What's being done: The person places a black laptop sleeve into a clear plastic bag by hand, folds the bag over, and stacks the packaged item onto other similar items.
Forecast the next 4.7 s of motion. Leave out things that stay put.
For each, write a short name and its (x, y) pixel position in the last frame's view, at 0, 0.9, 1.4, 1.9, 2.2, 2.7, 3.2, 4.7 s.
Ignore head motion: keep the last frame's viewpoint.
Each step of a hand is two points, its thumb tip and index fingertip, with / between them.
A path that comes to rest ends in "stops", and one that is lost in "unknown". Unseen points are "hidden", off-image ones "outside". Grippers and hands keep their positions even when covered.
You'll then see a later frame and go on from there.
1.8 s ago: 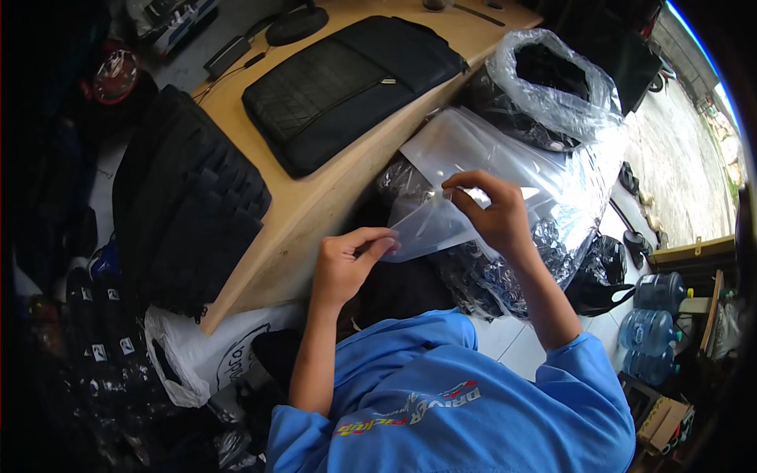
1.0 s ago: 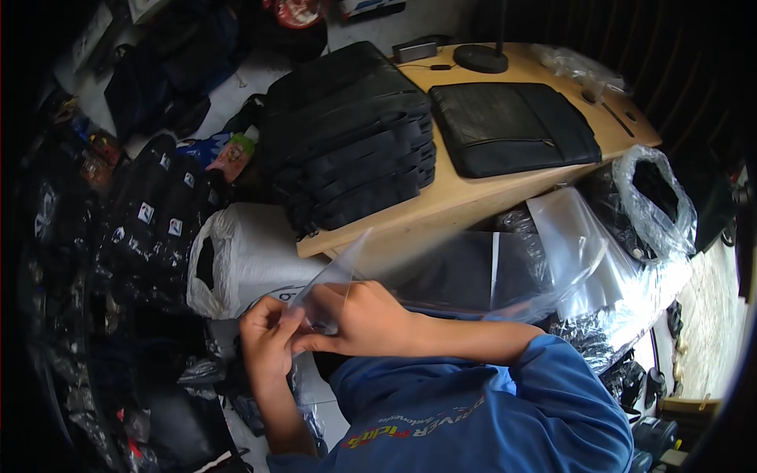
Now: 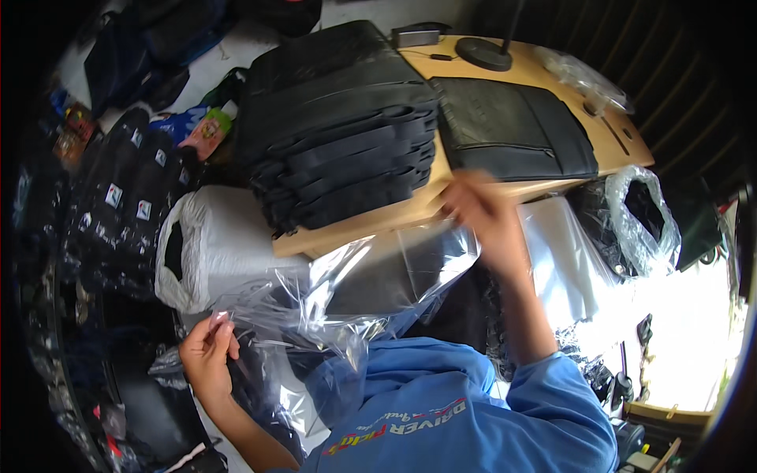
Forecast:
clear plastic bag: (337, 302) (465, 270) (524, 36) outside (518, 50) (488, 110) (493, 111) (505, 113)
black laptop sleeve: (511, 128) (557, 184) (680, 268) (651, 243) (638, 254) (601, 293) (576, 248) (548, 247)
left hand: (224, 321)/(222, 311) (461, 140)/(474, 143) unknown
right hand: (451, 192)/(442, 182) (641, 221)/(636, 210) (711, 336)/(707, 324) (690, 329)/(690, 316) (675, 329)/(678, 325) (653, 363)/(653, 340) (633, 316)/(632, 291) (601, 309)/(593, 301)

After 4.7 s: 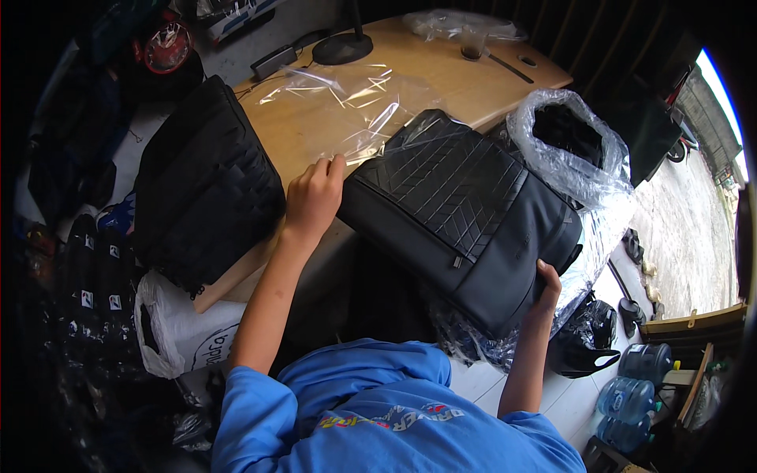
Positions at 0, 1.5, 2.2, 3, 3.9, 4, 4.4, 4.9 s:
clear plastic bag: (337, 109) (358, 120) (372, 107) (382, 113) (358, 148) (360, 151) (364, 116) (373, 103)
black laptop sleeve: (461, 213) (466, 220) (462, 213) (473, 211) (489, 213) (488, 213) (476, 214) (474, 196)
left hand: (334, 166)/(336, 164) (346, 197)/(348, 186) (350, 178)/(349, 167) (377, 192)/(379, 180) (500, 101)/(468, 107) (510, 107)/(473, 115) (527, 112)/(499, 119) (380, 132)/(391, 138)
right hand: (540, 259)/(529, 252) (545, 268)/(532, 259) (527, 272)/(516, 262) (539, 263)/(527, 253) (563, 261)/(561, 234) (564, 256)/(561, 229) (556, 246)/(546, 231) (539, 254)/(528, 242)

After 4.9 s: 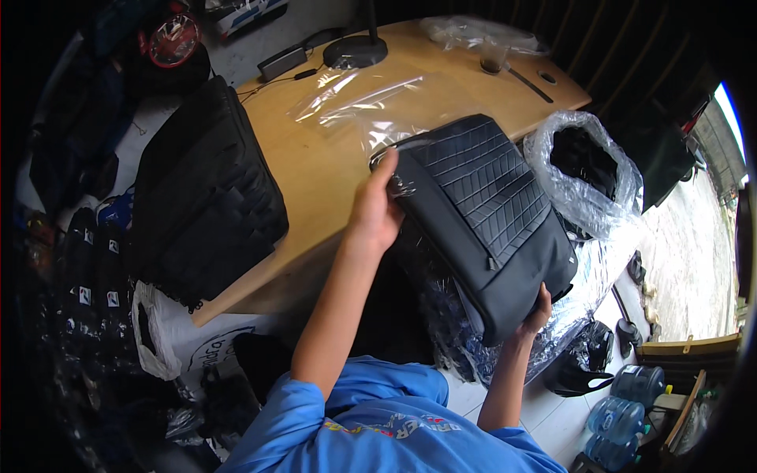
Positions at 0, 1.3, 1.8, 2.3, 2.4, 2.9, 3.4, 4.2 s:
clear plastic bag: (384, 121) (409, 137) (406, 139) (411, 131) (408, 130) (406, 126) (402, 129) (397, 140)
left hand: (391, 153)/(402, 159) (383, 219)/(383, 210) (399, 208)/(395, 204) (408, 201)/(395, 195) (413, 202)/(402, 193) (409, 185)/(396, 183) (360, 196)/(357, 193) (521, 108)/(499, 109)
right hand: (544, 283)/(534, 270) (548, 276)/(535, 263) (543, 276)/(530, 262) (537, 275)/(526, 263) (536, 275)/(526, 263) (530, 269)/(522, 256) (514, 274)/(512, 257) (553, 279)/(547, 256)

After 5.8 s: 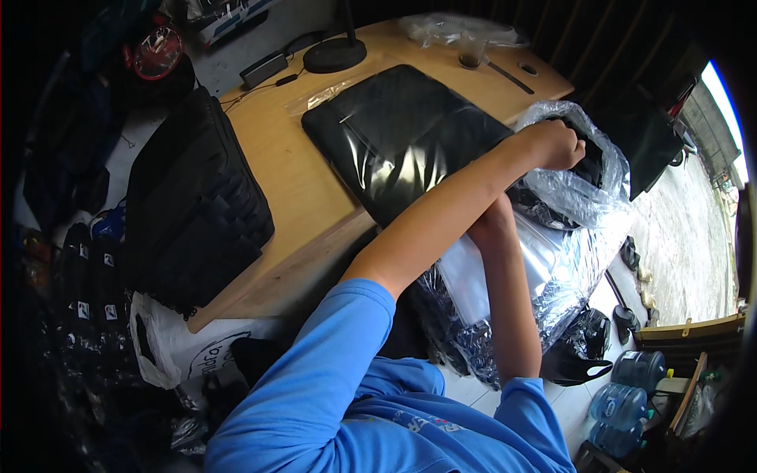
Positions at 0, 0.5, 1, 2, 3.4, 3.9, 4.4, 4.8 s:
clear plastic bag: (414, 144) (401, 149) (392, 158) (399, 164) (410, 197) (410, 274) (179, 416) (286, 420)
black laptop sleeve: (408, 144) (399, 143) (397, 144) (393, 136) (408, 174) (347, 278) (167, 408) (284, 417)
left hand: (585, 148)/(564, 155) (422, 227)/(432, 199) (410, 227)/(410, 219) (353, 282)/(354, 266) (342, 245)/(353, 243) (226, 424)/(220, 388) outside/(197, 470) (288, 458)/(288, 454)
right hand: (483, 171)/(466, 169) (479, 166)/(460, 167) (440, 190)/(434, 192) (420, 183)/(407, 178) (502, 203)/(491, 193) (634, 220)/(656, 172) (145, 349)/(147, 342) (251, 391)/(255, 392)

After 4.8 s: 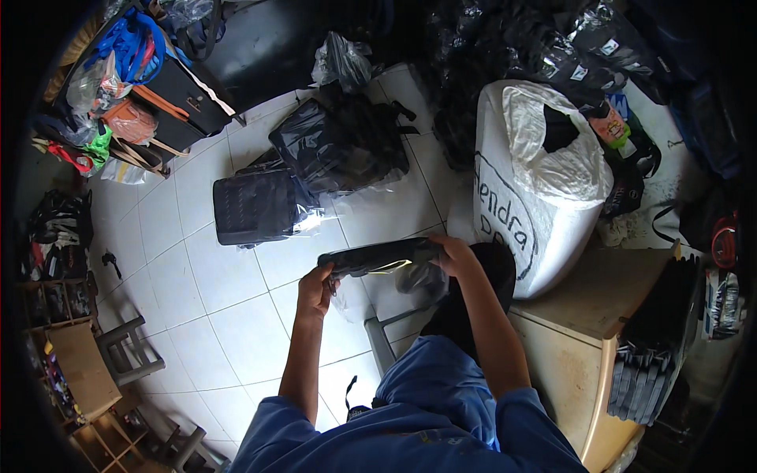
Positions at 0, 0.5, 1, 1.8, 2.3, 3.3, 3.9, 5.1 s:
clear plastic bag: (383, 265) (323, 158) (343, 162) (343, 162) (343, 162) hidden hidden hidden
black laptop sleeve: (381, 255) (323, 148) (341, 153) (341, 153) (341, 153) hidden hidden hidden
black laptop sleeve: (673, 310) (673, 310) (673, 310) (673, 310) (673, 331) (612, 430) (613, 448) outside
left hand: (328, 259)/(332, 257) (277, 186)/(283, 181) (320, 245)/(317, 245) (639, 303)/(643, 293) (661, 320)/(671, 312) outside (571, 470)/(575, 472) (598, 423)/(604, 424)
right hand: (430, 228)/(425, 230) (376, 146)/(378, 151) (413, 226)/(413, 230) (650, 391)/(662, 386) (654, 392)/(659, 392) outside outside/(568, 472) outside

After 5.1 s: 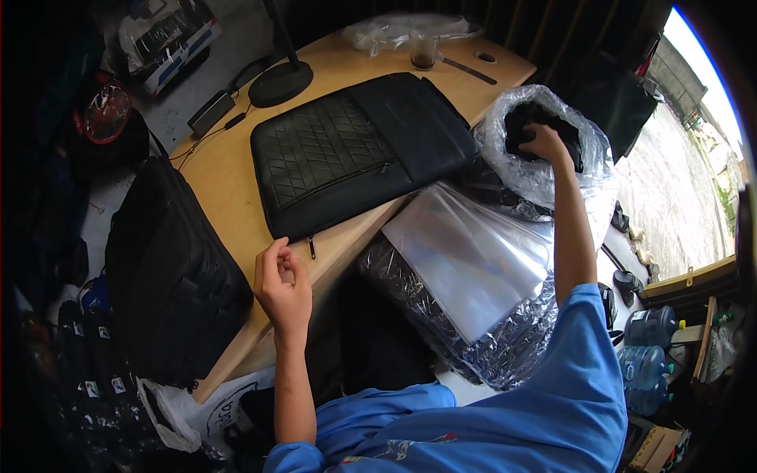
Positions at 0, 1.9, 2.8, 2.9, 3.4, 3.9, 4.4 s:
black shoulder strap: (526, 136) (234, 5) (151, 414) (140, 420) (130, 399) (134, 400) (160, 373)
left hand: (292, 253)/(288, 238) (74, 262)/(111, 213) (129, 392)/(94, 366) (123, 397)/(82, 371) (125, 379)/(88, 350) (169, 394)/(106, 345) (195, 364)/(138, 315)

